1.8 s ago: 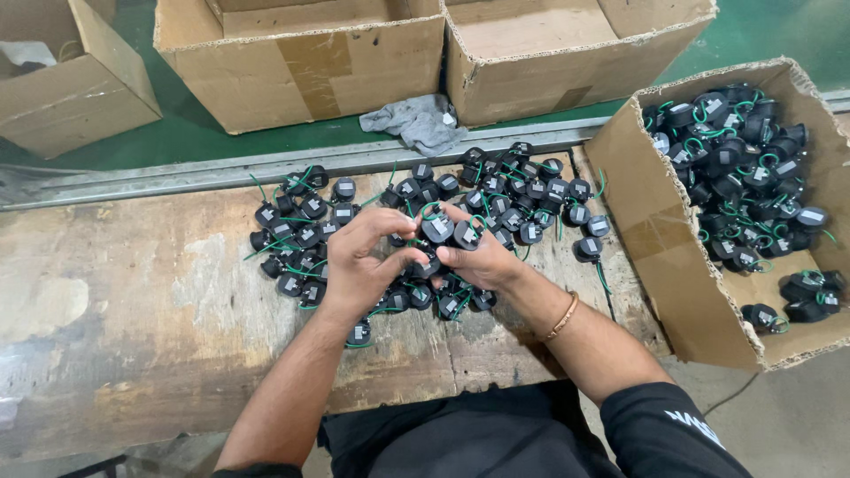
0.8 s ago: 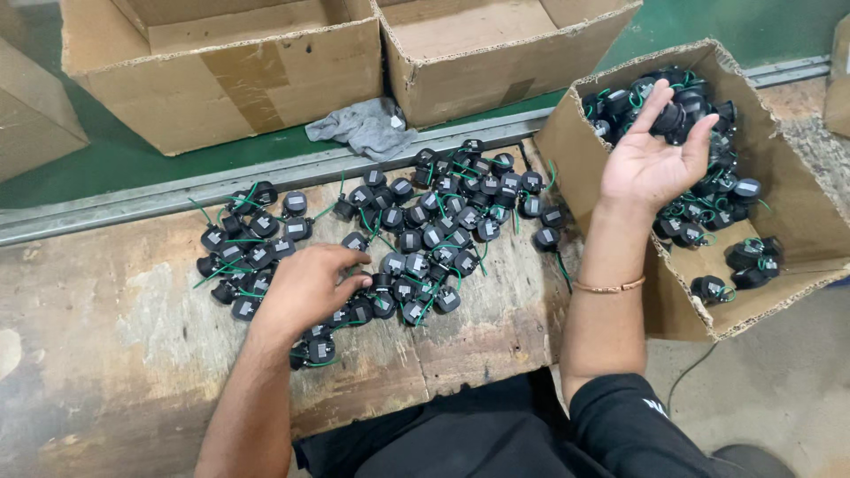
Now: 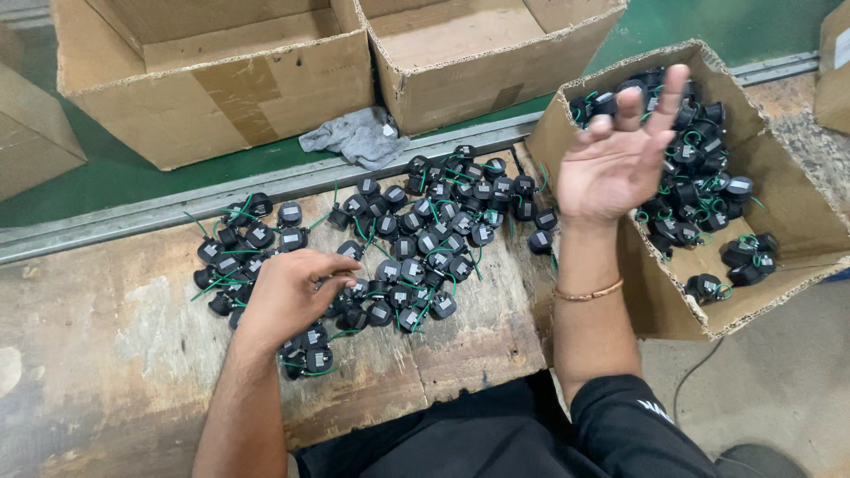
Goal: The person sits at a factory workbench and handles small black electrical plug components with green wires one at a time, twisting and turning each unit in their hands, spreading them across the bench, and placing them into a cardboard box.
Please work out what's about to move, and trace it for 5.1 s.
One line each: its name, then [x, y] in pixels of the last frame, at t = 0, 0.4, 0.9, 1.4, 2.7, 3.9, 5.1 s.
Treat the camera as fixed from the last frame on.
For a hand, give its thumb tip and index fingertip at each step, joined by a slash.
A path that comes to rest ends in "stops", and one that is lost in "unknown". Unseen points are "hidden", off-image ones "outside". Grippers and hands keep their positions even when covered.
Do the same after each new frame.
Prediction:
black plug component with green wire: hidden [387, 274] [382, 261] [378, 257] [429, 191] [363, 383] hidden
left hand: [348, 281]/[355, 264] [354, 264]/[352, 257] [369, 267]/[359, 250] [354, 256]/[353, 244] [451, 384]/[466, 343] [371, 251]/[365, 224] [369, 266]/[379, 256]
right hand: [670, 144]/[668, 81] [398, 304]/[362, 245] [379, 282]/[368, 248] [377, 277]/[367, 249] [411, 203]/[421, 179] [360, 377]/[335, 372] [361, 296]/[357, 260]

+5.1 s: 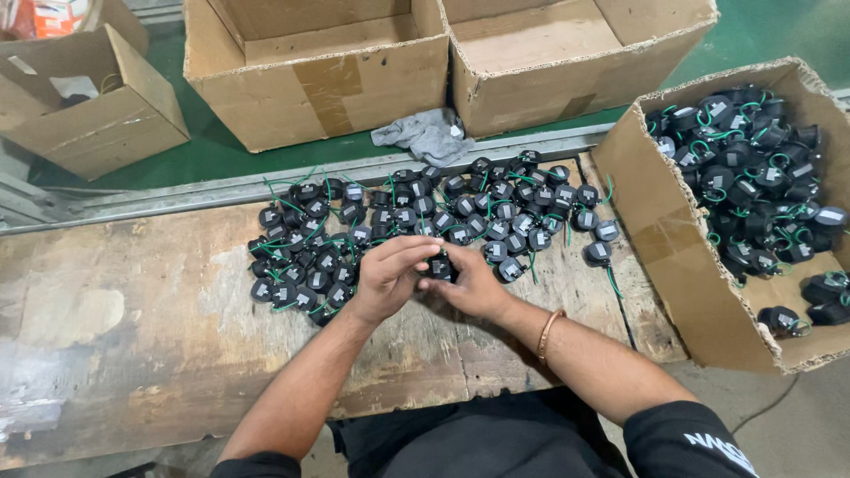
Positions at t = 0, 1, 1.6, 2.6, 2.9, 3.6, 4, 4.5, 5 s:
black plug component with green wire: [440, 268] [441, 278] [442, 290] hidden hidden hidden hidden hidden hidden
black plug component with green wire: hidden hidden [422, 290] [459, 269] [464, 272] [460, 282] [452, 285] [472, 259] [474, 253]
black plug component with green wire: hidden hidden hidden hidden [398, 234] [438, 271] [432, 275] [451, 247] [455, 237]
left hand: [427, 256]/[438, 247] [404, 234]/[403, 226] [416, 263]/[421, 255] [406, 237]/[386, 222] [386, 227]/[385, 222] [415, 265]/[427, 249] [435, 263]/[412, 256] [394, 236]/[381, 215] [379, 235]/[379, 224]
right hand: [415, 284]/[415, 250] [416, 288]/[409, 277] [415, 308]/[407, 271] [430, 287]/[442, 266] [426, 284]/[434, 264] [420, 290]/[429, 248] [420, 289]/[423, 257] [444, 259]/[433, 229] [447, 254]/[444, 220]

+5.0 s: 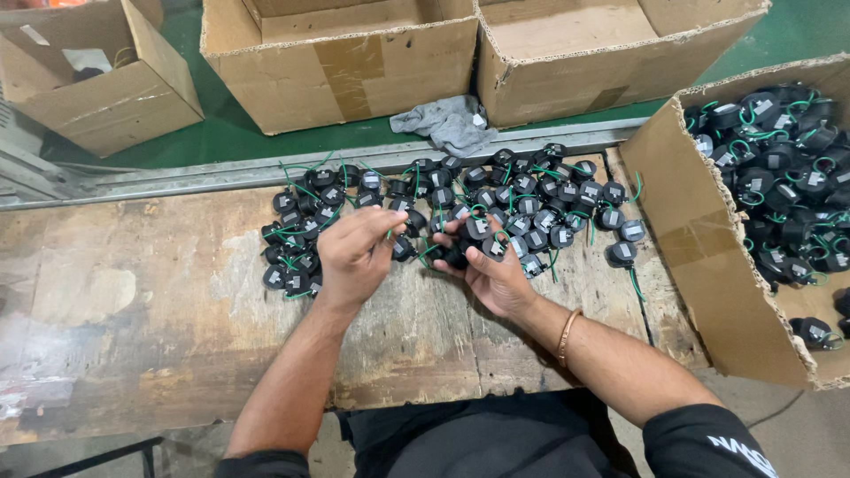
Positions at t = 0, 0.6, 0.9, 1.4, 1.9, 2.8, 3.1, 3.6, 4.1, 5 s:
black plug component with green wire: [475, 231] [473, 239] [467, 249] [489, 223] [496, 216] [477, 235] [480, 234] [473, 244] [747, 138] hidden
black plug component with green wire: [401, 248] [451, 259] [444, 269] [465, 244] [468, 227] [488, 257] [488, 259] [484, 268] [757, 203] hidden
black plug component with green wire: hidden hidden hidden hidden hidden [444, 265] [447, 260] [442, 270] [704, 151] hidden
left hand: [397, 226]/[399, 215] [435, 258]/[440, 243] [449, 251]/[429, 247] [429, 236]/[429, 222] [403, 256]/[406, 248] [438, 260]/[440, 247] [446, 258]/[436, 247] [439, 253]/[429, 240] [450, 265]/[448, 247] [425, 274]/[425, 257]
right hand: [467, 248]/[464, 213] [459, 258]/[460, 216] [450, 267]/[455, 224] [478, 234]/[461, 201] [487, 231]/[480, 189] [456, 268]/[460, 217] [453, 264]/[469, 211] [449, 275]/[458, 232] [699, 179]/[805, 146] [514, 225]/[522, 203]

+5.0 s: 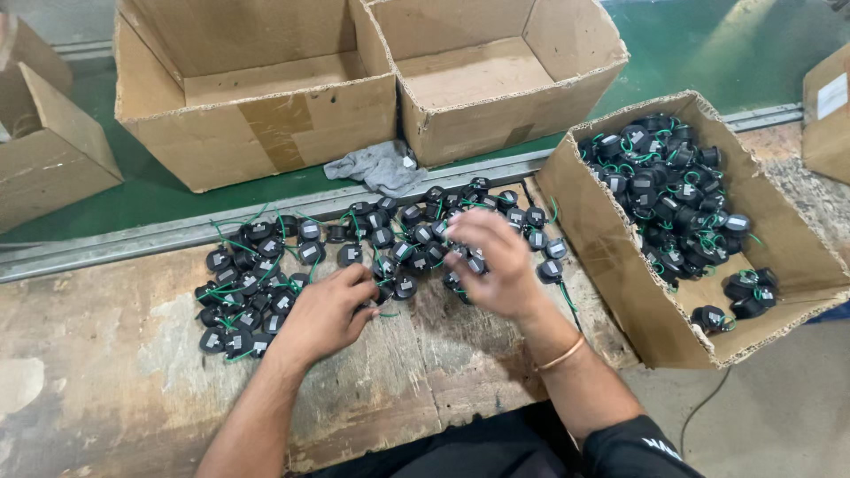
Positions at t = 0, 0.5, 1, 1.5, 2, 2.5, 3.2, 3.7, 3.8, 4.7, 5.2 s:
black plug component with green wire: [380, 292] [377, 301] [398, 289] [386, 304] [395, 294] [400, 296] [409, 285] [409, 279] [412, 275] hidden hidden
black plug component with green wire: hidden hidden hidden hidden hidden hidden hidden [355, 274] [358, 269] [390, 293] [387, 309]
left hand: [373, 314]/[371, 297] [356, 320]/[365, 304] [346, 273]/[350, 262] [376, 290]/[374, 277] [394, 300]/[383, 288] [380, 287]/[365, 273] [349, 283]/[356, 260] [343, 271]/[343, 264] [350, 272]/[348, 266] [382, 302]/[381, 290] [380, 301]/[384, 295]
right hand: [451, 257]/[453, 237] [394, 305]/[386, 295] [389, 302]/[381, 251] [380, 324]/[376, 291] [383, 310]/[385, 282] [386, 308]/[390, 282] [398, 292]/[386, 273] [399, 287]/[390, 263] [394, 289]/[392, 254] [397, 307]/[379, 278] [400, 317]/[376, 287]

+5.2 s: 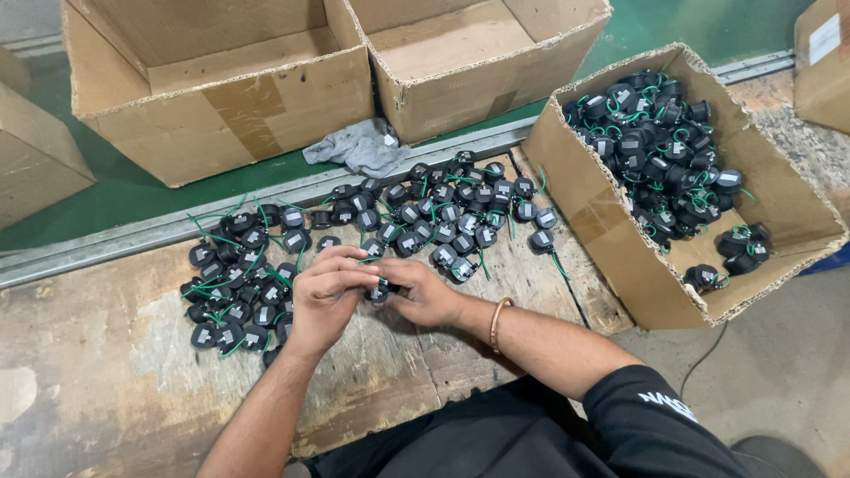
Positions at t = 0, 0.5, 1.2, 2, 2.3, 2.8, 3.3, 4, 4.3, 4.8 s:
black plug component with green wire: [379, 292] [393, 273] [405, 258] hidden hidden hidden hidden hidden hidden hidden
black plug component with green wire: [328, 244] [329, 246] [330, 248] [387, 275] [380, 292] [393, 280] [661, 151] hidden hidden hidden
black plug component with green wire: hidden hidden hidden hidden hidden hidden hidden hidden [343, 251] [365, 266]
left hand: [371, 284]/[374, 278] [354, 272]/[353, 243] [336, 257]/[330, 253] [372, 282]/[365, 270] [380, 281]/[362, 277] [377, 284]/[358, 266] [363, 274]/[347, 237] [330, 268]/[326, 231] [329, 268]/[332, 239] [353, 265]/[358, 249]
right hand: [393, 298]/[366, 270] [383, 286]/[361, 260] [385, 275]/[380, 243] [380, 303]/[389, 257] [376, 319]/[383, 274] [384, 308]/[392, 262] [634, 133]/[681, 130] [617, 161]/[636, 131] [422, 244]/[419, 235] [391, 283]/[388, 240]

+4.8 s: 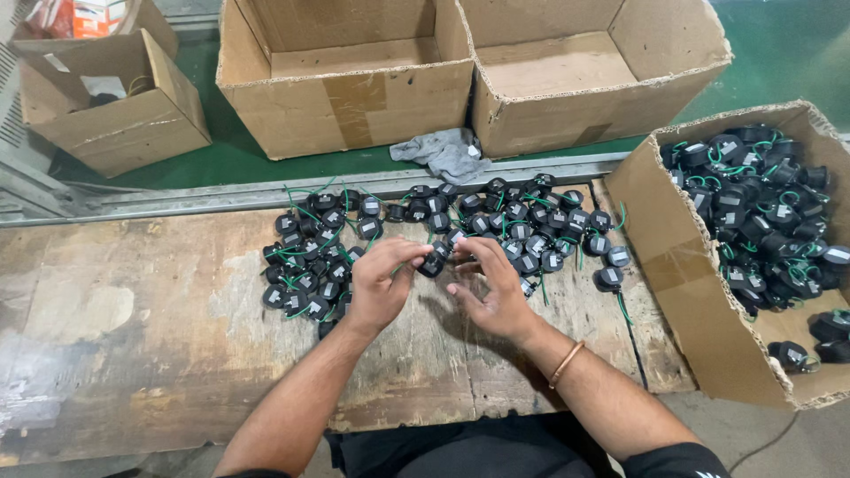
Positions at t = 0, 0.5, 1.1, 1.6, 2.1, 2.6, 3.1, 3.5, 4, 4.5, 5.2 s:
black plug component with green wire: [430, 264] [448, 289] [447, 293] [455, 303] [455, 298] hidden hidden hidden hidden hidden hidden
black plug component with green wire: [441, 248] [441, 248] [441, 248] [441, 248] [423, 254] [452, 284] [442, 300] [454, 286] [443, 306] [441, 314] [451, 305]
left hand: [418, 261]/[428, 247] [435, 279]/[444, 267] [451, 288]/[437, 281] [438, 274]/[441, 234] [429, 269]/[420, 243] [449, 295]/[439, 271] [437, 280]/[445, 272] [453, 291]/[442, 278] [441, 259]/[427, 244] [427, 253]/[422, 212] [428, 272]/[433, 243]
right hand: [450, 286]/[457, 244] [445, 308]/[447, 274] [449, 302]/[446, 274] [447, 310]/[447, 288] [440, 309]/[431, 277] [441, 300]/[442, 257] [439, 318]/[437, 286] [439, 299]/[441, 270] [431, 320]/[432, 293] [435, 327]/[419, 289] [435, 308]/[421, 293]

